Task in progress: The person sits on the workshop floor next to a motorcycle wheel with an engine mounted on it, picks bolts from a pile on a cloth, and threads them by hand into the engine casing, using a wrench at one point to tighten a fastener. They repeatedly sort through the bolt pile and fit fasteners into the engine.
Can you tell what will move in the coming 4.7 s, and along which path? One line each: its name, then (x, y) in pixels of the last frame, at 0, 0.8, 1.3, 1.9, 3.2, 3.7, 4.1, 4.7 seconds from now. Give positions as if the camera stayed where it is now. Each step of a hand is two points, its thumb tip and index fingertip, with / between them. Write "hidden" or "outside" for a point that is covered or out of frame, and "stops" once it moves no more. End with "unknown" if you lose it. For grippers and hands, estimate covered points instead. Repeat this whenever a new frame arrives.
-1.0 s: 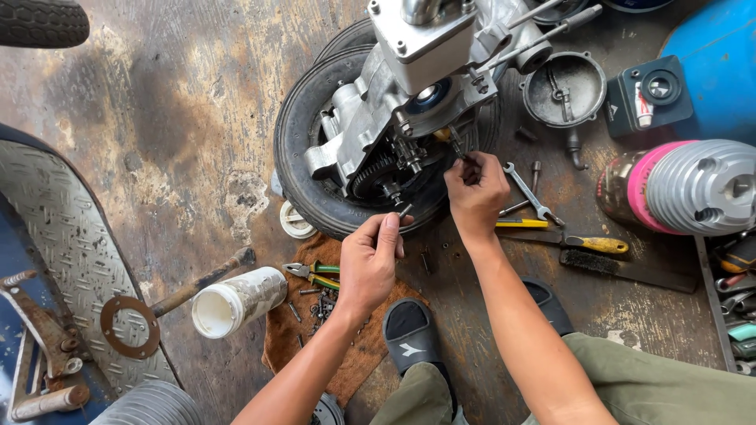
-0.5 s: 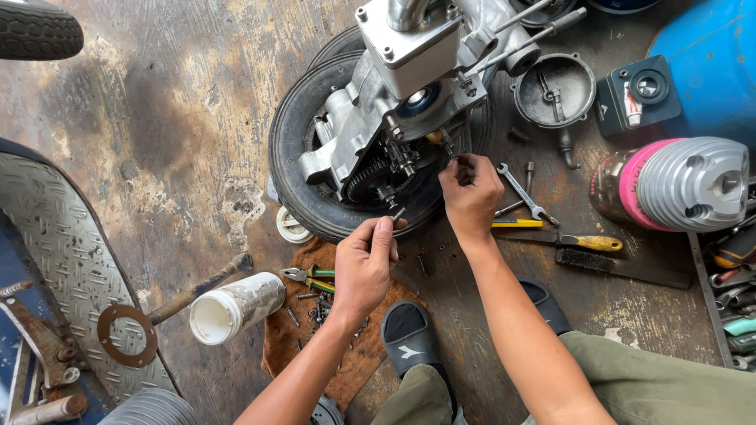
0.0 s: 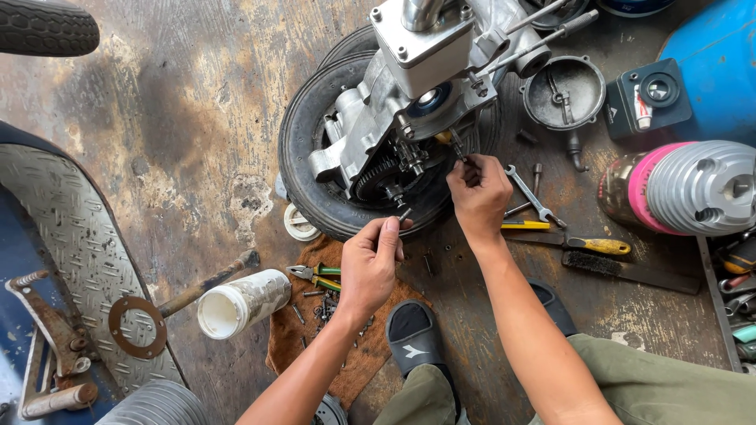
threaded metal stud bolt: (404, 215) (402, 218) (417, 245) (422, 253) (422, 254) (422, 244) (426, 240) (410, 237)
small metal nut: (464, 159) (447, 204) (431, 244) (437, 250) hidden hidden hidden hidden
left hand: (391, 220)/(410, 225) (390, 226)/(402, 226) (410, 246)/(413, 240) (418, 253)/(417, 249) (421, 256)/(418, 252) (434, 265)/(421, 219) (419, 250)/(417, 232) (400, 237)/(404, 232)
right hand: (461, 164)/(467, 160) (466, 169)/(467, 165) (433, 251)/(429, 239) (443, 238)/(432, 262) (436, 241)/(431, 265) (446, 218)/(439, 257) (449, 214)/(444, 253) (424, 233)/(420, 235)

